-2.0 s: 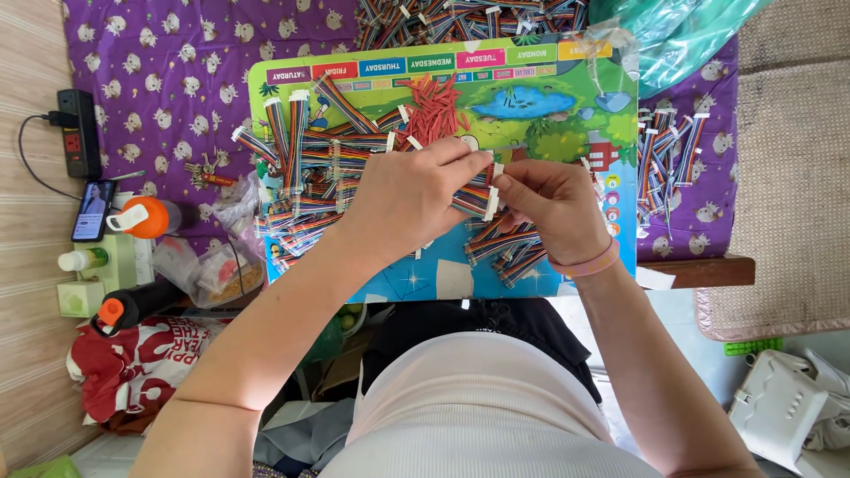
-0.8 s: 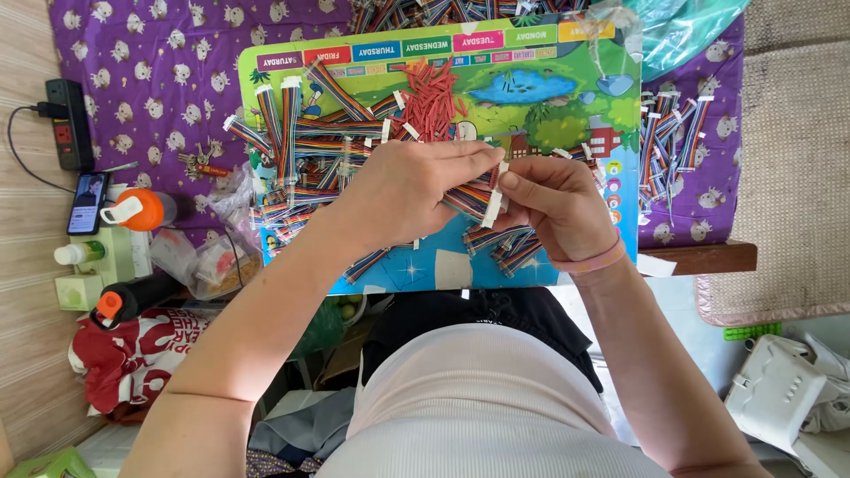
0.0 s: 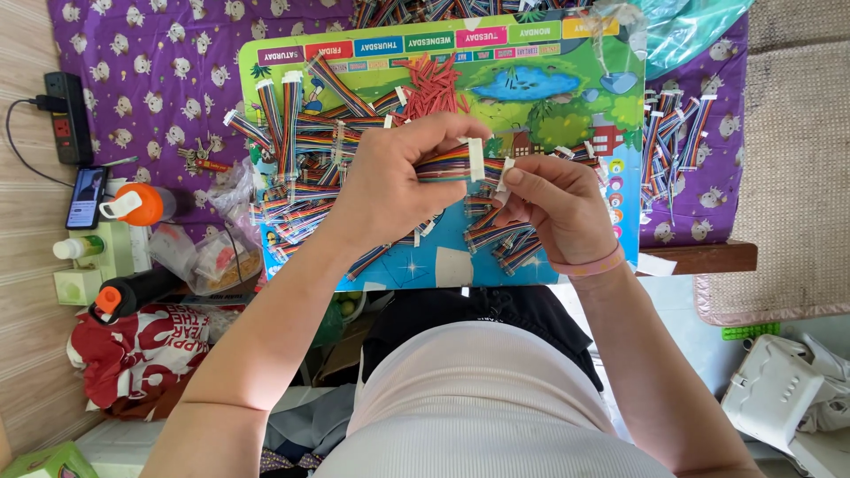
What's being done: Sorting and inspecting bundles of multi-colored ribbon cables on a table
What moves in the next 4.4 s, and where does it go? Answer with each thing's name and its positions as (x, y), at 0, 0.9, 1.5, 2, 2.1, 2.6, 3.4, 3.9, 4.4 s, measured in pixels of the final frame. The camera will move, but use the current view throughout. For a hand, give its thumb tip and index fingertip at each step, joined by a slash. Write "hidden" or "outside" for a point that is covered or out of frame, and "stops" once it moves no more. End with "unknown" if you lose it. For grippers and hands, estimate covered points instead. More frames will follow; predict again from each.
folded rainbow ribbon cable with white connector: (449, 163) (461, 178) (469, 174) (469, 175) (469, 177) (456, 184) (456, 199) (454, 205) (433, 195)
rainbow ribbon cable with white connector: (489, 170) (467, 210) (481, 194) (485, 184) (486, 182) (490, 172) (488, 186) (485, 187) (470, 192)
left hand: (455, 184)/(491, 128) (478, 198)/(478, 206) (468, 182)/(471, 179) (476, 182)/(508, 152) (477, 187)/(508, 148) (475, 194)/(490, 157) (480, 203)/(504, 165) (486, 239)/(499, 167) (466, 221)/(480, 165)
right hand: (511, 175)/(501, 177) (504, 196)/(494, 202) (498, 181)/(489, 170) (489, 169)/(480, 160) (494, 173)/(483, 162) (500, 181)/(511, 144) (496, 190)/(485, 186) (489, 196)/(479, 196) (489, 191)/(477, 192)

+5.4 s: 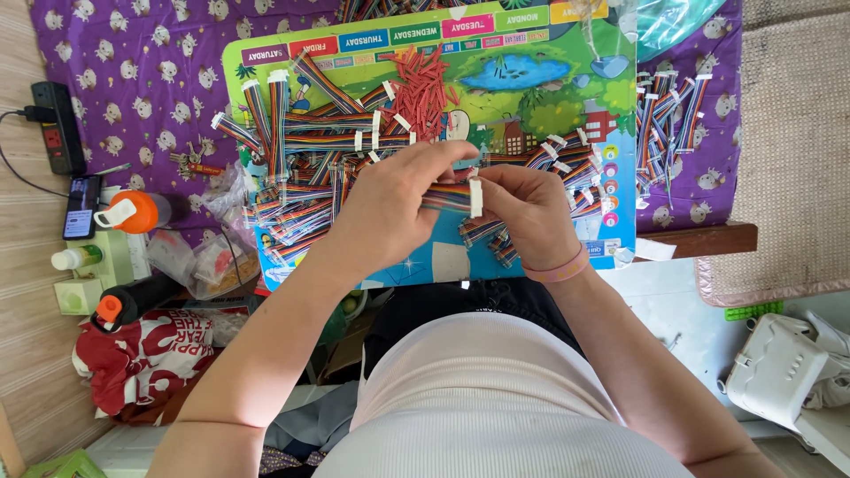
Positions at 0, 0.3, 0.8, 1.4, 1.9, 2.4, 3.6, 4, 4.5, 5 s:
folded rainbow ribbon cable with white connector: (452, 197) (449, 202) (440, 202) (432, 199) (449, 203) (438, 192) (385, 140) (459, 91) (468, 83) (426, 146)
rainbow ribbon cable with white connector: (461, 177) (465, 181) (473, 183) (471, 188) (480, 187) (469, 190) (428, 148) (446, 176) (448, 152) (456, 178)
left hand: (448, 192)/(478, 153) (466, 203)/(476, 164) (461, 197)/(480, 169) (471, 205)/(484, 171) (485, 232)/(491, 168) (471, 207)/(476, 175) (409, 162)/(408, 157) (460, 105)/(450, 88) (472, 88)/(468, 85) (458, 140)/(462, 132)
right hand: (471, 183)/(462, 178) (477, 187)/(467, 182) (481, 186)/(469, 183) (486, 189)/(473, 190) (494, 186)/(480, 187) (473, 200)/(463, 195) (456, 146)/(451, 140) (488, 162)/(486, 158) (498, 143)/(492, 139) (483, 143)/(470, 149)

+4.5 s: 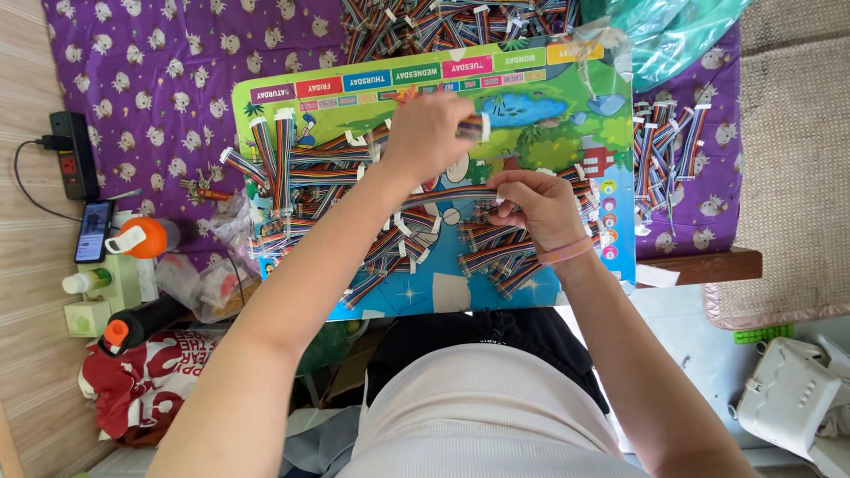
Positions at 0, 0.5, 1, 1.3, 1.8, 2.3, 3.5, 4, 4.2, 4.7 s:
folded rainbow ribbon cable with white connector: (469, 127) (425, 200) (438, 237) (405, 217) (430, 252) (433, 259) (434, 267) (431, 252) (430, 252) (404, 227)
rainbow ribbon cable with white connector: (449, 195) (455, 226) (469, 246) (446, 231) (462, 236) (464, 241) (467, 246) (465, 248) (466, 247) (454, 248)
small red plastic strip: hidden (458, 201) (459, 216) (459, 225) (460, 239) (465, 245) (468, 246) hidden hidden hidden
left hand: (473, 132)/(469, 129) (456, 196)/(460, 188) (463, 239)/(473, 209) (427, 225)/(439, 187) (451, 254)/(464, 224) (454, 255)/(475, 225) (465, 306)/(479, 225) (458, 263)/(464, 233) (458, 265)/(464, 233) (437, 244)/(431, 222)
right hand: (497, 188)/(492, 182) (481, 194)/(469, 198) (477, 220)/(470, 215) (480, 234)/(480, 195) (472, 237)/(468, 230) (477, 240)/(468, 235) (480, 244)/(470, 243) (465, 253)/(459, 248) (468, 252)/(463, 246) (499, 246)/(492, 241)

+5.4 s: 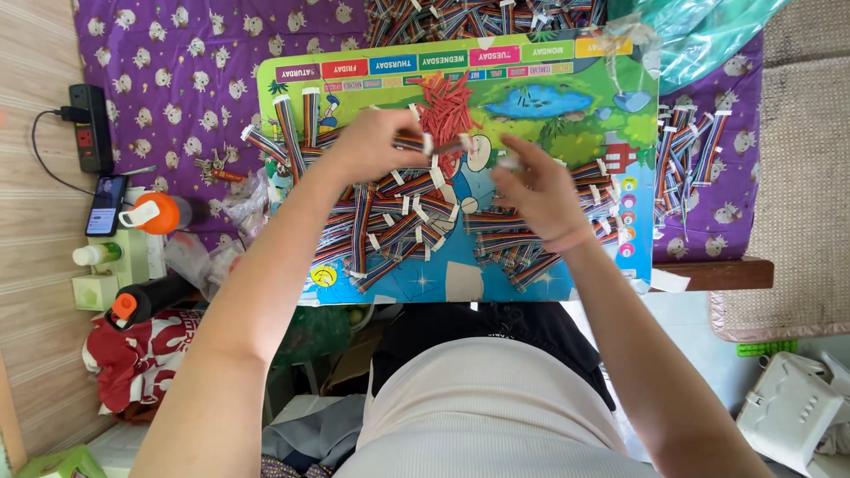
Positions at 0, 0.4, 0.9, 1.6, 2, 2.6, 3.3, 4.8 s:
folded rainbow ribbon cable with white connector: (412, 141) (439, 137) (479, 141) (463, 122) (424, 94) (464, 123) (469, 185) (442, 243)
rainbow ribbon cable with white connector: hidden hidden (439, 212) (433, 211) (424, 197) (452, 197) (493, 178) (475, 222)
left hand: (434, 168)/(420, 147) (449, 160)/(443, 147) (477, 157)/(472, 136) (468, 137)/(461, 129) (436, 108)/(432, 100) (451, 137)/(449, 124) (493, 189)/(507, 164) (457, 231)/(485, 209)
right hand: (495, 171)/(502, 142) (483, 174)/(475, 163) (456, 223)/(452, 201) (450, 237)/(453, 231) (482, 183)/(476, 181) (512, 183)/(511, 172) (511, 176)/(505, 173) (493, 224)/(481, 217)

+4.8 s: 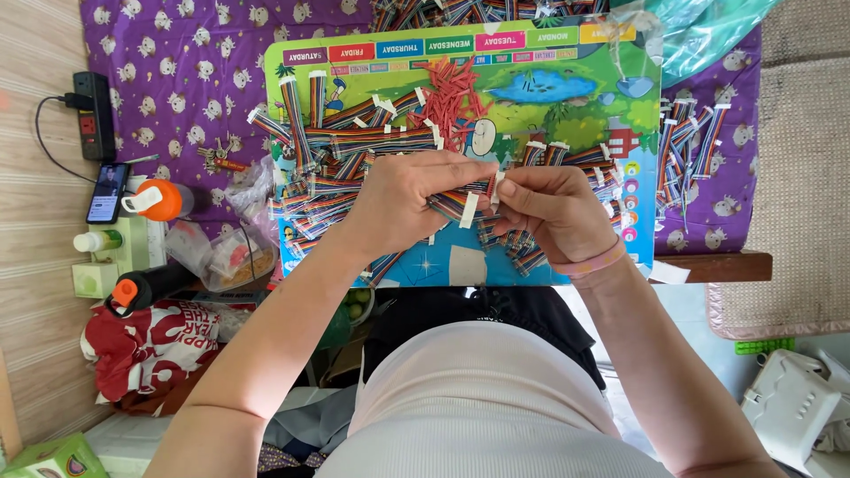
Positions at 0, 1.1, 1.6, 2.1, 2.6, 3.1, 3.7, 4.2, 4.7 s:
rainbow ribbon cable with white connector: (483, 186) (485, 203) (480, 210) (487, 204) (489, 206) (489, 203) (489, 207) stops
small red plastic strip: (491, 186) (482, 207) (483, 205) (483, 202) (484, 206) (487, 203) (484, 208) hidden hidden
left hand: (465, 194)/(495, 169) (482, 218)/(487, 190) (480, 225)/(485, 197) (482, 222)/(485, 182) (480, 223)/(486, 189) (478, 215)/(493, 188) (480, 218)/(491, 192) (484, 226)/(491, 196) (482, 224)/(490, 200)
right hand: (501, 188)/(489, 184) (488, 209)/(483, 203) (479, 218)/(471, 208) (487, 209)/(480, 207) (489, 208)/(484, 208) (493, 206)/(483, 206) (490, 209)/(480, 207) (491, 215)/(482, 213) (484, 220)/(477, 218)

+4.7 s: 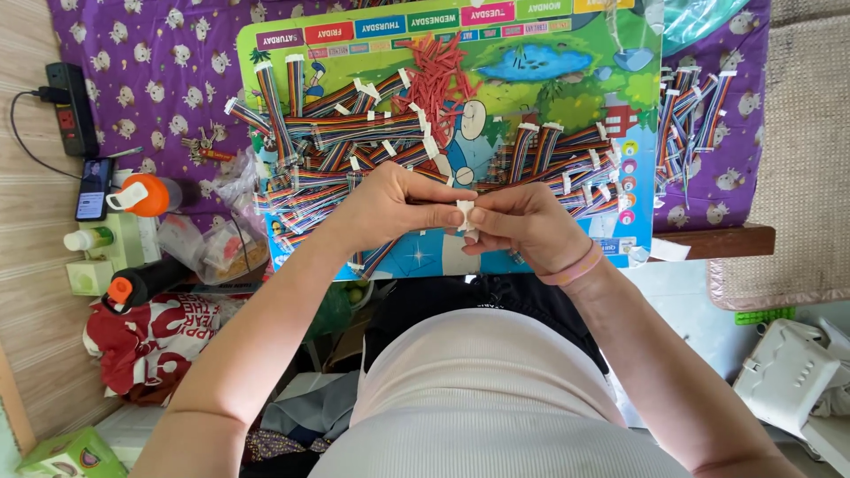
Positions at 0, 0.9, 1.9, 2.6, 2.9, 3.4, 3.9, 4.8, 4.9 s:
folded rainbow ribbon cable with white connector: (434, 202) (381, 116) (475, 90) (446, 142) (436, 159) (446, 172) (438, 170) stops
rainbow ribbon cable with white connector: (467, 207) (415, 125) hidden hidden hidden hidden hidden hidden hidden
rainbow ribbon cable with white connector: hidden hidden (475, 121) (473, 127) (472, 145) (476, 147) (475, 151) (471, 173) (470, 175)
left hand: (464, 224)/(473, 196) (385, 131)/(392, 119) (485, 103)/(490, 93) (457, 143)/(477, 118) (464, 156)/(478, 131) (454, 164)/(481, 137) (465, 164)/(483, 136) (465, 194)/(472, 163) (463, 195)/(470, 165)
right hand: (468, 217)/(462, 214) (451, 126)/(458, 93) (488, 103)/(487, 103) (483, 125)/(481, 122) (480, 133)/(470, 150) (486, 139)/(478, 157) (487, 145)/(470, 165) (477, 174)/(465, 187) (477, 181)/(466, 191)

